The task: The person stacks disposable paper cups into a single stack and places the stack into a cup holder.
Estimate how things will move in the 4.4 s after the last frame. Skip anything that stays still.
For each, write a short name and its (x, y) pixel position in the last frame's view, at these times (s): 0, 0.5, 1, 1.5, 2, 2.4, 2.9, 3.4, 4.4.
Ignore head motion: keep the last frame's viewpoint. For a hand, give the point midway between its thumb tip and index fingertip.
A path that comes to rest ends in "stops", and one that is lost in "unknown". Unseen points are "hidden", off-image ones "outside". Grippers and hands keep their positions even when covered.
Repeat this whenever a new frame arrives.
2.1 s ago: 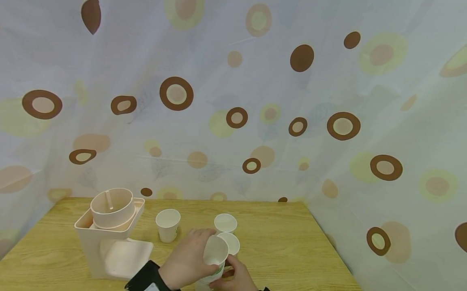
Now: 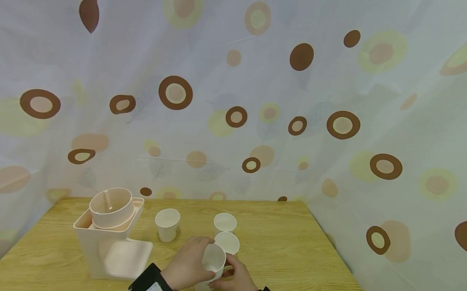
stack of white paper cups: (204, 287) (204, 284) (205, 275) stops
white paper cup: (167, 224) (167, 224) (167, 224) (173, 218) (177, 218) (178, 221) (183, 222) (195, 223) (217, 256)
left hand: (222, 254) (221, 255) (198, 218) (182, 215) (179, 220) (180, 217) (185, 218) (199, 217) (217, 244)

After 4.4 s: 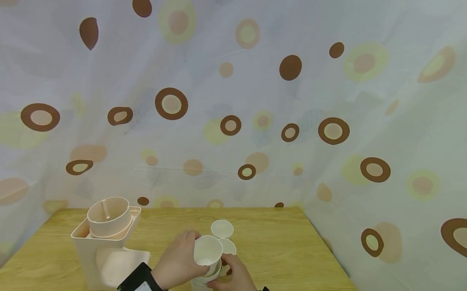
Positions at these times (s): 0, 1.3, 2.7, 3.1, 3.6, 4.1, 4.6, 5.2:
stack of white paper cups: (204, 282) (203, 285) (205, 279) (205, 276) (204, 277) (204, 275) (209, 273) (213, 269)
white paper cup: (228, 249) (228, 249) (228, 249) (228, 249) (225, 251) (227, 253) (238, 244) (241, 228)
left hand: (212, 250) (213, 257) (213, 258) (212, 260) (211, 259) (212, 259) (217, 257) (221, 253)
right hand: (215, 265) (216, 266) (215, 264) (231, 254) (232, 248) (233, 247) (246, 236) (249, 220)

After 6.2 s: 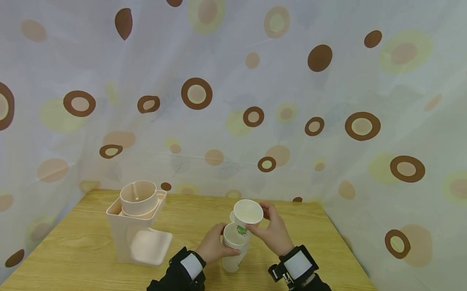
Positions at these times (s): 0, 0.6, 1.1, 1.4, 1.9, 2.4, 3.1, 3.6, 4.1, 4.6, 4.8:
white paper cup: (247, 217) (240, 221) (240, 223) (239, 223) (237, 227) (237, 230) stops
white paper cup: (232, 217) (232, 217) (232, 217) (232, 217) (232, 217) (232, 217) (232, 217) (232, 217) (239, 215) (249, 215) (255, 216)
right hand: (257, 210) (251, 212) (251, 215) (251, 215) (247, 219) (245, 227) (249, 220) (254, 212) (249, 213) (258, 210) (264, 207)

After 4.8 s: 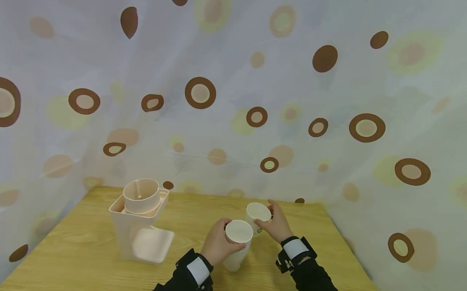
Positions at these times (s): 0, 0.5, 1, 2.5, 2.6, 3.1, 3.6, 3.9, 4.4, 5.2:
stack of white paper cups: (236, 247) (236, 244) (236, 243) (234, 246) (234, 246) (235, 242) (235, 241) (235, 239) (230, 235) (210, 221)
white paper cup: (258, 217) (261, 213) (260, 208) (238, 223) (239, 223) (238, 226) (239, 227) (239, 227) (233, 222) (212, 206)
left hand: (244, 229) (244, 227) (243, 226) (244, 224) (244, 224) (242, 224) (242, 235) (241, 236) (235, 231) (217, 217)
right hand: (266, 207) (270, 201) (269, 197) (246, 214) (246, 215) (244, 222) (245, 222) (245, 223) (251, 222) (251, 225)

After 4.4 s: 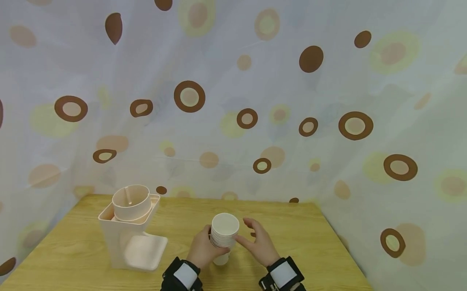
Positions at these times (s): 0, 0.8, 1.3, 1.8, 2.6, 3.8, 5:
stack of white paper cups: (223, 238) (202, 225) (186, 214) (169, 206) (126, 175) (127, 180) (130, 186)
white paper cup: (225, 225) (203, 209) (184, 197) (165, 186) (118, 156) (124, 167) (129, 176)
left hand: (229, 234) (209, 220) (195, 209) (178, 199) (138, 171) (138, 182) (140, 191)

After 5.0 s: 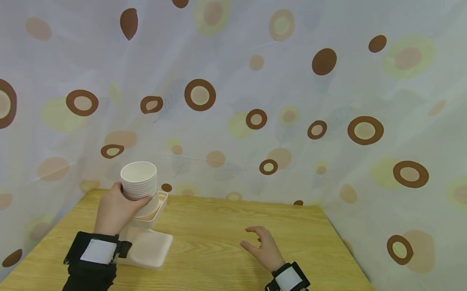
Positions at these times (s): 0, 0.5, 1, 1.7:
left hand: (149, 188) (148, 177) (146, 182) unknown

